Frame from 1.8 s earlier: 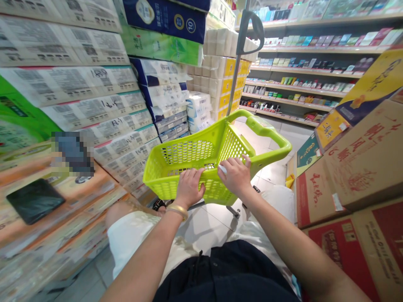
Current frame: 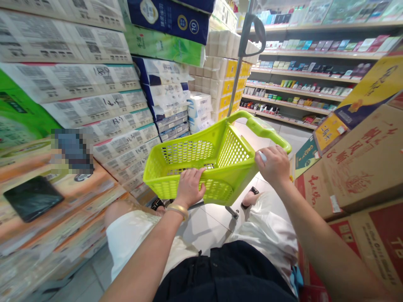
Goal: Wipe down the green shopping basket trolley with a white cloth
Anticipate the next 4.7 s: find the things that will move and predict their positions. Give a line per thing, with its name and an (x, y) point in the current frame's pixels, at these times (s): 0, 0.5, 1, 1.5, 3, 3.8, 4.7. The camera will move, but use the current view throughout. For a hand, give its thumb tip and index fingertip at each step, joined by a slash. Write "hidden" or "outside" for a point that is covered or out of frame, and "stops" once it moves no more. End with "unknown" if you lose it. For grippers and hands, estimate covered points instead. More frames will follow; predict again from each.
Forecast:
white cloth: (263, 157) (243, 162) (241, 164) (258, 156) (221, 170) (228, 168) (250, 157)
right hand: (257, 153)/(256, 155) (237, 159)/(238, 162) (234, 162)/(236, 165) (253, 153)/(254, 157) (218, 168)/(219, 169) (227, 163)/(228, 165) (245, 155)/(245, 158)

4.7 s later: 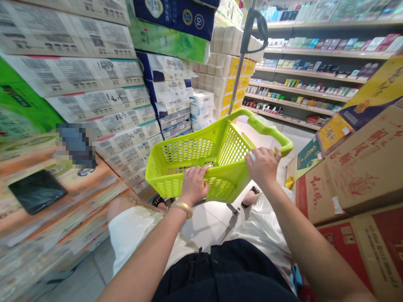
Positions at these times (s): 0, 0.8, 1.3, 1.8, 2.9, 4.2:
green shopping basket trolley: (215, 159) (215, 159) (215, 160) (217, 157) (224, 155) (223, 146)
white cloth: (252, 156) (261, 156) (236, 166) (259, 154) (260, 161) (226, 161)
left hand: (205, 182)/(208, 168) (205, 183)/(208, 169) (210, 186)/(213, 171) (202, 179)/(208, 167) (237, 179)/(240, 157) (225, 173)/(225, 153)
right hand: (247, 154)/(247, 156) (256, 153)/(256, 155) (234, 162)/(235, 165) (254, 152)/(255, 155) (256, 158)/(258, 164) (220, 159)/(221, 156)

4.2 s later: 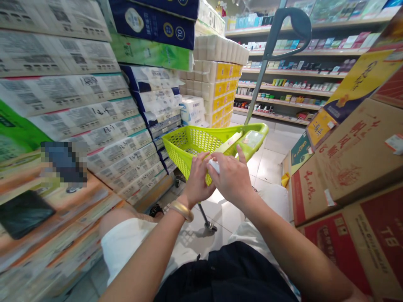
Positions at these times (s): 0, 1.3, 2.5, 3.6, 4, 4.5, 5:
white cloth: (215, 165) (226, 159) (207, 169) (219, 161) (224, 161) (204, 163) (199, 159)
left hand: (216, 176)/(214, 157) (211, 170)/(206, 164) (205, 168)/(203, 165) (206, 172)/(201, 167) (206, 173)/(199, 169) (191, 175)/(178, 150) (195, 171)/(191, 150)
right hand: (208, 163)/(209, 161) (220, 157)/(221, 162) (199, 168)/(199, 170) (215, 159)/(214, 163) (220, 157)/(221, 164) (200, 161)/(204, 167) (193, 157)/(196, 162)

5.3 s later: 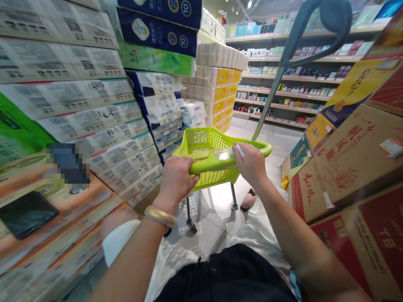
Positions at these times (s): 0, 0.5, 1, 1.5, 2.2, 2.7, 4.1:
white cloth: (239, 150) (205, 152) (230, 146) (230, 147) (220, 153) (201, 162) (226, 159)
left hand: (196, 174)/(195, 165) (206, 173)/(196, 167) (210, 172)/(197, 167) (204, 172)/(192, 167) (201, 171)/(190, 167) (200, 170)/(191, 167) (199, 162)/(192, 168)
right hand: (233, 148)/(231, 149) (201, 151)/(203, 157) (225, 144)/(225, 151) (226, 144)/(225, 151) (215, 151)/(214, 151) (198, 161)/(197, 155) (226, 167)/(228, 148)

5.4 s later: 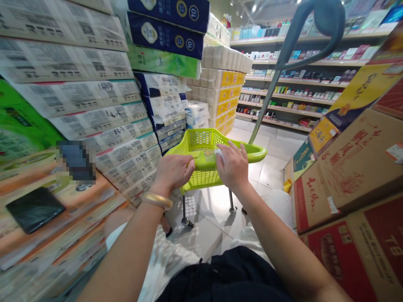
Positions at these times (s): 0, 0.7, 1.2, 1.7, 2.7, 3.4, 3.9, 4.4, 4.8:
white cloth: (219, 154) (202, 157) (227, 151) (225, 144) (202, 153) (198, 158) (237, 152) (208, 167) (227, 164)
right hand: (219, 154)/(216, 146) (199, 157)/(197, 153) (223, 149)/(221, 147) (223, 145)/(225, 147) (203, 155)/(201, 155) (199, 161)/(193, 157) (237, 153)/(233, 150) (214, 170)/(206, 162) (232, 167)/(224, 159)

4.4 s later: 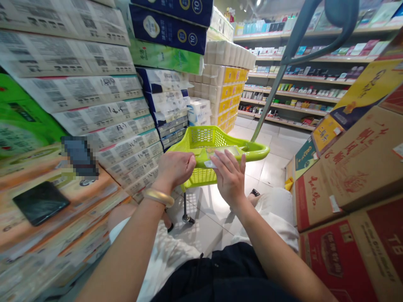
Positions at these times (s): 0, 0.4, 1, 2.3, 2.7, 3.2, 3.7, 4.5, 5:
white cloth: (210, 164) (229, 161) (240, 157) (236, 157) (236, 158) (217, 164) (231, 160) (200, 161) (229, 159)
left hand: (193, 158)/(190, 166) (194, 157)/(190, 166) (189, 158)/(185, 167) (199, 159)/(204, 141) (213, 165)/(216, 157) (199, 159)/(207, 158) (200, 156)/(207, 158) (197, 151)/(203, 155) (198, 151)/(204, 156)
right hand: (216, 167)/(208, 158) (234, 164)/(226, 156) (246, 159)/(238, 153) (237, 157)/(233, 158) (237, 157)/(232, 161) (220, 165)/(215, 164) (235, 159)/(227, 162) (199, 162)/(195, 162) (232, 160)/(225, 157)

